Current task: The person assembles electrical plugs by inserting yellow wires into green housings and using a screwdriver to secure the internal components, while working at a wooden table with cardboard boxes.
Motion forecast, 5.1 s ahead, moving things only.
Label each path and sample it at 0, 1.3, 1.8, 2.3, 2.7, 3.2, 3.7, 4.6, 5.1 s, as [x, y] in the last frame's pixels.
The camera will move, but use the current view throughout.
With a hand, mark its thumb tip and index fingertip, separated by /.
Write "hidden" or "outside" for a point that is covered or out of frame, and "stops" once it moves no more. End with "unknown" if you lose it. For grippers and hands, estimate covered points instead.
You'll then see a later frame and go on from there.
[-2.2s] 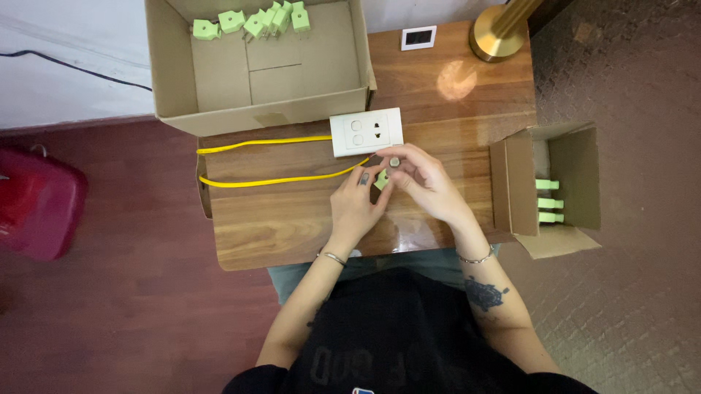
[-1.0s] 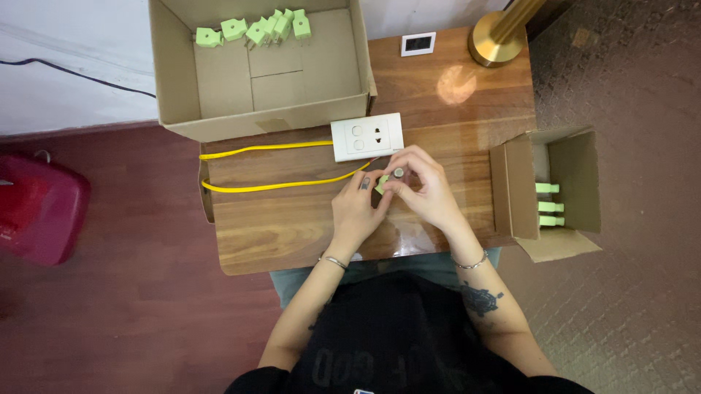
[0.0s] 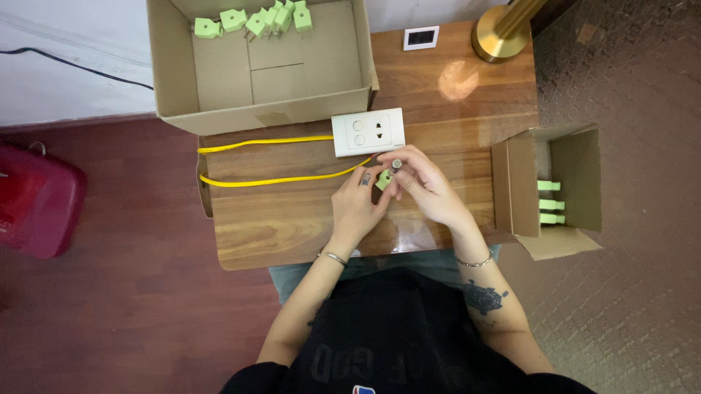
clear-handled tester screwdriver: [395, 166] [401, 167] [406, 174] [394, 167] [405, 177] [397, 165] [399, 173] [401, 170] [416, 176]
right hand: [396, 171]/[380, 160] [396, 172]/[385, 166] [385, 182]/[395, 168] [399, 170]/[381, 157] [384, 184]/[395, 169] [400, 168]/[383, 159] [381, 183]/[391, 168] [384, 177]/[389, 166] [409, 177]/[414, 166]

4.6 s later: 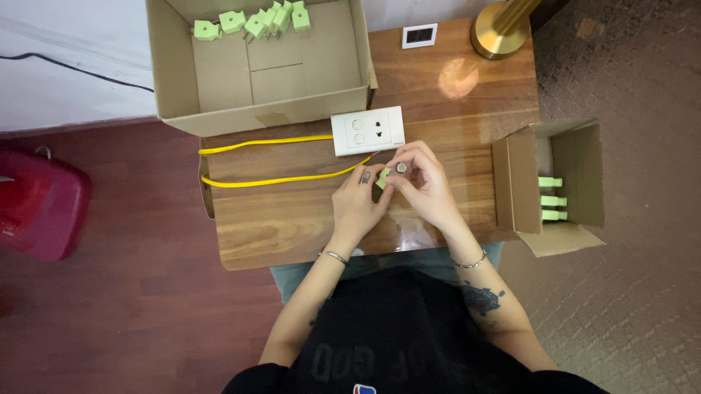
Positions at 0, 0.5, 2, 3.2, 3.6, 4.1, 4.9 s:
clear-handled tester screwdriver: [400, 169] [416, 174] [446, 134] stops
metal plug prong: hidden [396, 162] [397, 162] [405, 179] stops
metal plug prong: hidden [401, 167] [401, 167] [407, 185] stops
left hand: [390, 189]/[384, 171] [394, 185]/[384, 171] [394, 184]/[385, 169] [390, 198]/[389, 180] stops
right hand: [383, 176]/[389, 164] [408, 175]/[413, 164] [422, 168]/[418, 162] [413, 176]/[410, 166] [396, 196]/[398, 176] stops

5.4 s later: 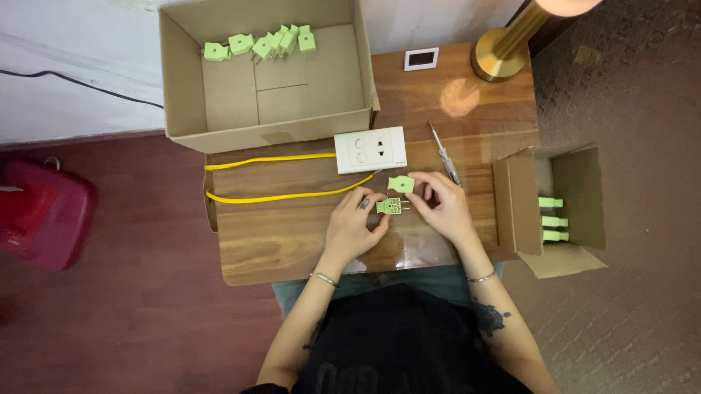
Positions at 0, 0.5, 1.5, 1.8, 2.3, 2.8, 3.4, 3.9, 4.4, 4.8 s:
right hand: [410, 195]/[409, 176] [411, 191]/[403, 182] [411, 188]/[407, 184] [410, 189]/[408, 184] [409, 204]/[408, 202] [408, 202]/[407, 202] [415, 198]/[413, 197] [414, 196]/[413, 194] [405, 212]/[407, 209] [406, 212]/[408, 211]

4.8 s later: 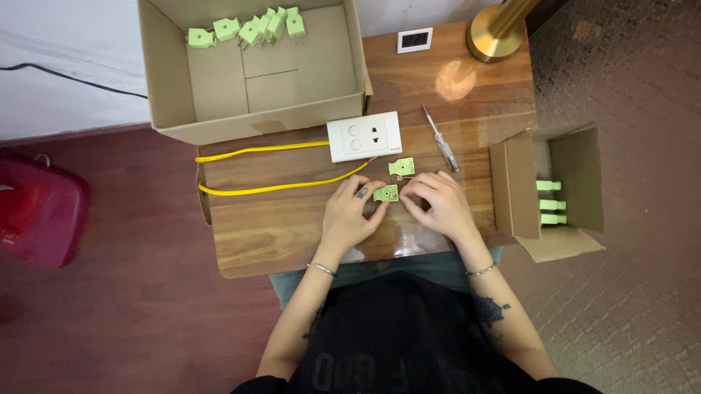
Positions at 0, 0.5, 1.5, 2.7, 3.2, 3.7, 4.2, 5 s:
yellow cable: [283, 187] [283, 187] [283, 187] [282, 201] stops
left hand: [385, 203]/[384, 187] [385, 205]/[382, 188] [379, 199]/[376, 179] [368, 203]/[364, 199] [366, 202]/[367, 200] [360, 198]/[367, 201] [370, 200]/[371, 197] [360, 197]/[366, 201]
right hand: [403, 199]/[404, 197] [408, 190]/[413, 191] [399, 198]/[398, 184] stops

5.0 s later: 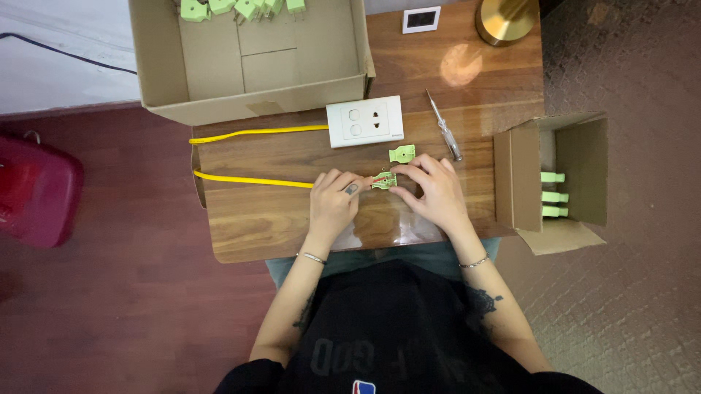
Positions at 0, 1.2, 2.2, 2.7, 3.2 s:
metal plug prong: hidden [400, 170] [392, 180] stops
right hand: [391, 189]/[393, 172] [406, 177]/[408, 176] [400, 181]/[400, 182] [406, 182]/[398, 184] [401, 185]/[397, 184]

